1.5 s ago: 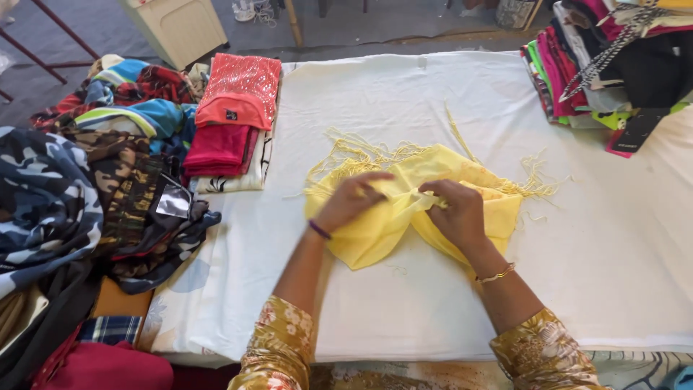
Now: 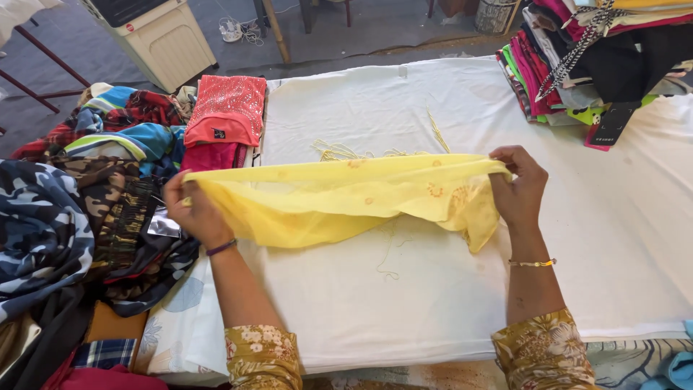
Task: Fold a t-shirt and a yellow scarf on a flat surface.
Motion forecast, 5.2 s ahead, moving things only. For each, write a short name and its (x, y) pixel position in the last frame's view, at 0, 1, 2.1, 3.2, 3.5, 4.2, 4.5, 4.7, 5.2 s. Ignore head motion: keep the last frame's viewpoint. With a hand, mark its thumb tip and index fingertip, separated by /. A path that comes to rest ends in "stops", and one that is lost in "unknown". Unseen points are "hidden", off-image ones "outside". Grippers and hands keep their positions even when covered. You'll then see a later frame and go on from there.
yellow fringed scarf: (346, 198) (377, 204) (373, 206) (387, 164) (386, 163) (377, 170) (377, 164) (378, 165) (379, 170)
left hand: (187, 176)/(188, 175) (322, 178)/(317, 187) (271, 28)/(265, 43) (354, 201)/(354, 194) (374, 205)/(374, 193) (348, 205)/(348, 206) (362, 212)/(361, 218) (363, 214)/(362, 218) (357, 212)/(363, 199)
right hand: (494, 164)/(493, 154) (450, 184)/(450, 173) (575, 163)/(576, 157) (399, 209)/(399, 203) (387, 220)/(391, 211) (428, 181)/(428, 178) (394, 207)/(400, 191) (382, 224)/(373, 210) (394, 231)/(386, 224)

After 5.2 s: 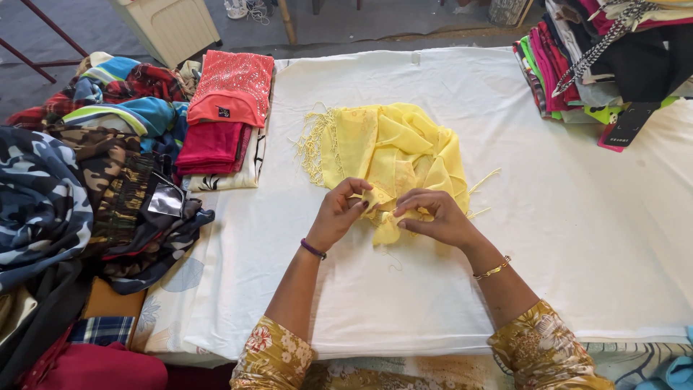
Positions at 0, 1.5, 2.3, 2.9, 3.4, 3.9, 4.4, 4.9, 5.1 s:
yellow fringed scarf: (392, 160) (393, 160) (395, 160) (394, 158) (392, 158) (396, 155) (382, 163) (352, 168) (347, 174)
left hand: (366, 203)/(374, 189) (399, 222)/(392, 218) (382, 207)/(383, 201) (387, 215)/(397, 200) (388, 210)/(389, 199) (391, 211)/(389, 194) (250, 206)/(252, 194) (212, 212)/(216, 209) (205, 211)/(208, 210)
right hand: (404, 225)/(396, 217) (398, 223)/(400, 212) (411, 211)/(404, 211) (406, 215)/(398, 203) (408, 216)/(403, 214) (400, 210)/(398, 205) (388, 229)/(385, 215) (420, 211)/(414, 198) (416, 213)/(407, 202)

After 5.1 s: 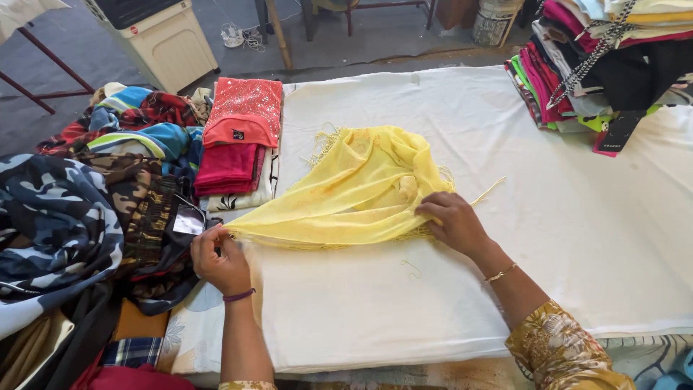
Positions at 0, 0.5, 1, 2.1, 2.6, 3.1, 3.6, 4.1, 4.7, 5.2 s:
yellow fringed scarf: (360, 190) (363, 191) (354, 190) (472, 163) (469, 223) (365, 137) (391, 164) (393, 160) stops
left hand: (223, 231)/(226, 229) (224, 230)/(226, 227) (227, 230)/(229, 228) (318, 202)/(324, 188) (310, 158)/(315, 152) (201, 154)/(203, 145) (323, 183)/(330, 183) (392, 215)/(387, 200) (394, 207)/(393, 204) (398, 208)/(398, 205)
right hand: (427, 225)/(418, 214) (419, 244)/(421, 234) (389, 213)/(374, 210) (659, 97)/(659, 80) (516, 132)/(515, 124) (438, 175)/(433, 164) (419, 208)/(413, 200) (424, 202)/(421, 193) (417, 205)/(419, 189) (410, 215)/(409, 202)

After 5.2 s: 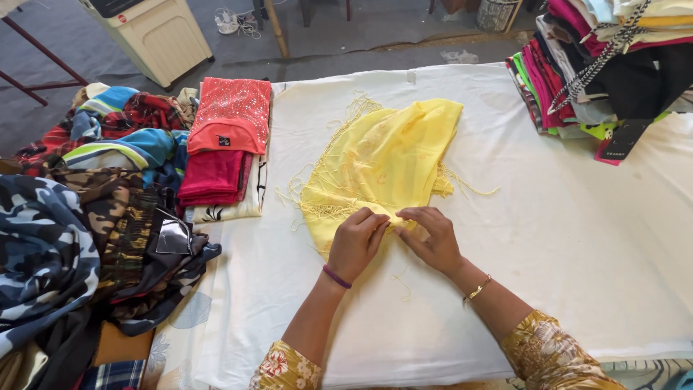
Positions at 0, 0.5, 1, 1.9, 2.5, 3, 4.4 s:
yellow fringed scarf: (384, 166) (385, 164) (395, 181) (396, 186) (398, 188) stops
left hand: (385, 222)/(386, 219) (390, 226)/(390, 222) (429, 265)/(428, 261) (253, 189)/(253, 190) (270, 193)/(269, 193) (280, 195)/(279, 194) (285, 194)/(284, 193)
right hand: (400, 227)/(399, 214) (410, 218)/(404, 212) (425, 216)/(426, 200) (514, 193)/(519, 170) (517, 183)/(516, 170) (515, 181)/(509, 178) (512, 185)/(513, 178)

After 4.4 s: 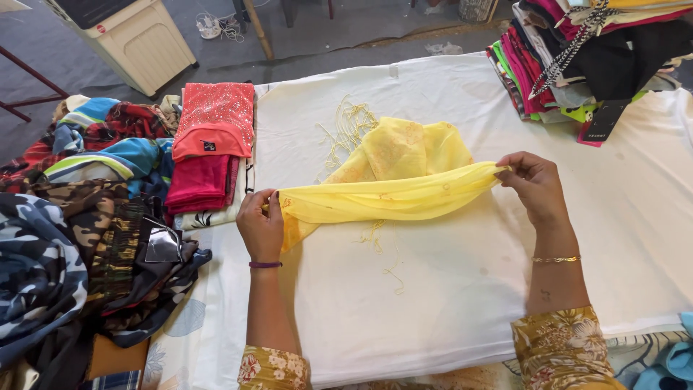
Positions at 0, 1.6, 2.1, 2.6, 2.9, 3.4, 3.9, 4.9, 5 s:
yellow fringed scarf: (390, 184) (396, 178) (473, 205) (484, 263) (339, 58) (385, 251) (373, 259) (484, 277) (486, 275)
left hand: (275, 193)/(274, 192) (278, 191)/(277, 189) (386, 292)/(388, 290) (334, 237)/(344, 231) (126, 48)/(129, 67) (279, 338)/(280, 324) (179, 228)/(172, 197) (323, 250)/(322, 245) (355, 219)/(351, 220)
right hand: (498, 172)/(499, 165) (561, 163)/(558, 152) unknown

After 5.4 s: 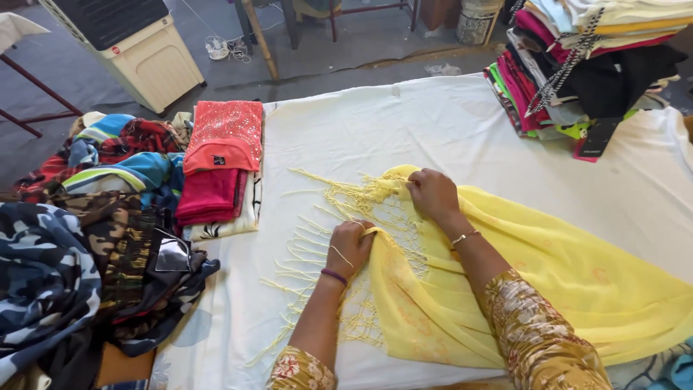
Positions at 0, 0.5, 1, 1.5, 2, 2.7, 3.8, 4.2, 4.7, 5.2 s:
yellow fringed scarf: (471, 282) (466, 277) (464, 299) (466, 292) (458, 270) (456, 284) (457, 290) (451, 274) (356, 242) (320, 254)
left hand: (373, 232)/(373, 229) (385, 241)/(385, 236) (388, 257)/(397, 248) (388, 268)/(395, 262) (349, 225)/(350, 213) (370, 249)/(375, 239) (358, 226)/(363, 217) (310, 215)/(316, 203) (185, 201)/(183, 191) (92, 227)/(91, 222)
right hand: (405, 186)/(410, 181) (441, 186)/(447, 176) (402, 233)/(395, 230) (411, 228)/(401, 223) (425, 194)/(426, 174) (388, 201)/(388, 192) (408, 224)/(403, 199) (541, 266)/(543, 232) (568, 240)/(567, 228) (593, 239)/(581, 219)

